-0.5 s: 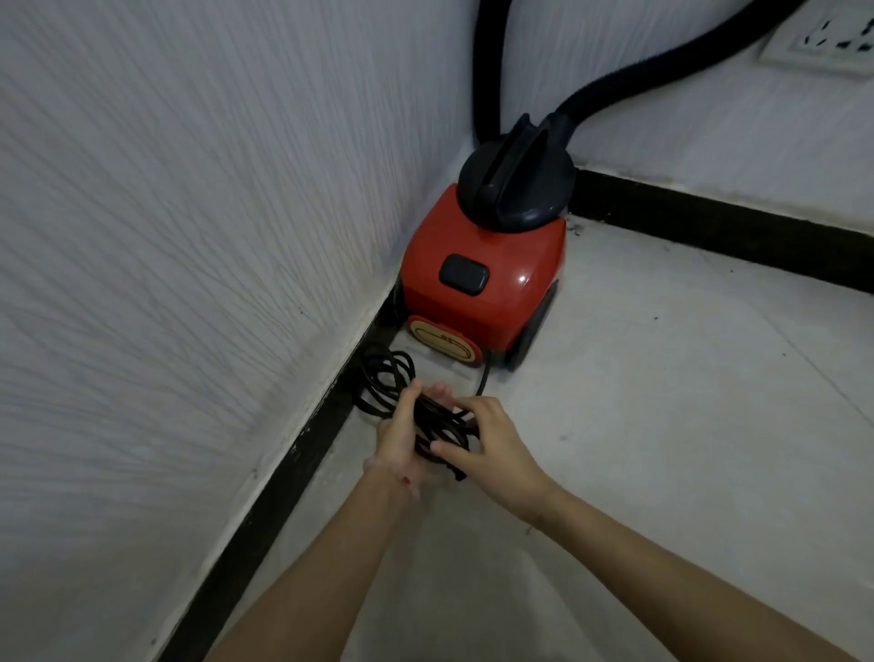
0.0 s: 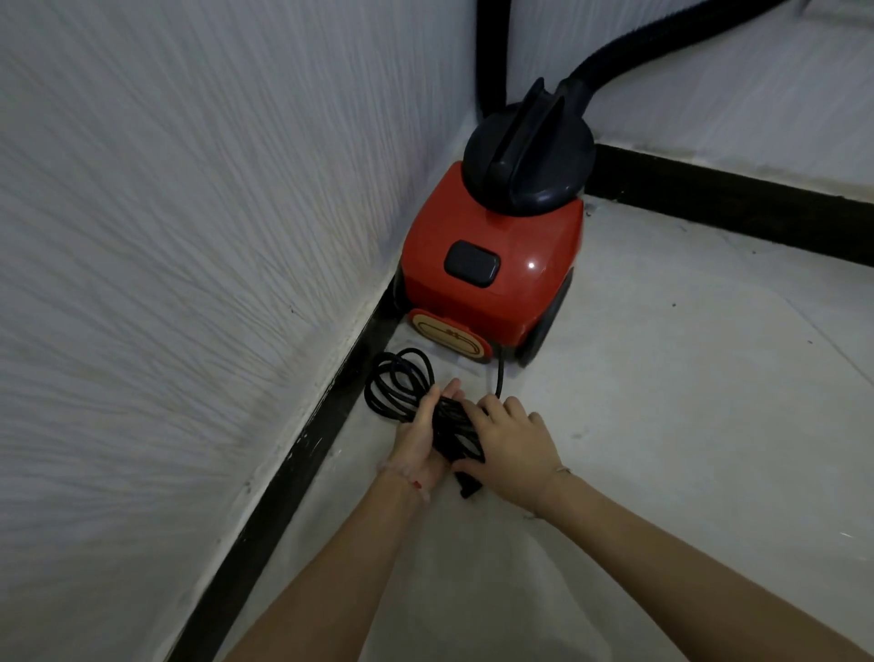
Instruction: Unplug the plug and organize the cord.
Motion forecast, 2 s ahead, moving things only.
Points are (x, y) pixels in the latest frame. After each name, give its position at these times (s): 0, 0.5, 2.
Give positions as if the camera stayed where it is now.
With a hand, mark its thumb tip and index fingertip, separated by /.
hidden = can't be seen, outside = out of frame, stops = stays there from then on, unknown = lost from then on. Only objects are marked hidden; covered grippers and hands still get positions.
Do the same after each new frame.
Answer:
coiled black power cord: (429, 410) (428, 394) (447, 375)
left hand: (439, 387)/(461, 386) (437, 373)/(439, 394) (434, 396)/(432, 407)
right hand: (448, 455)/(458, 387) (456, 469)/(477, 413) (515, 476)/(490, 420)

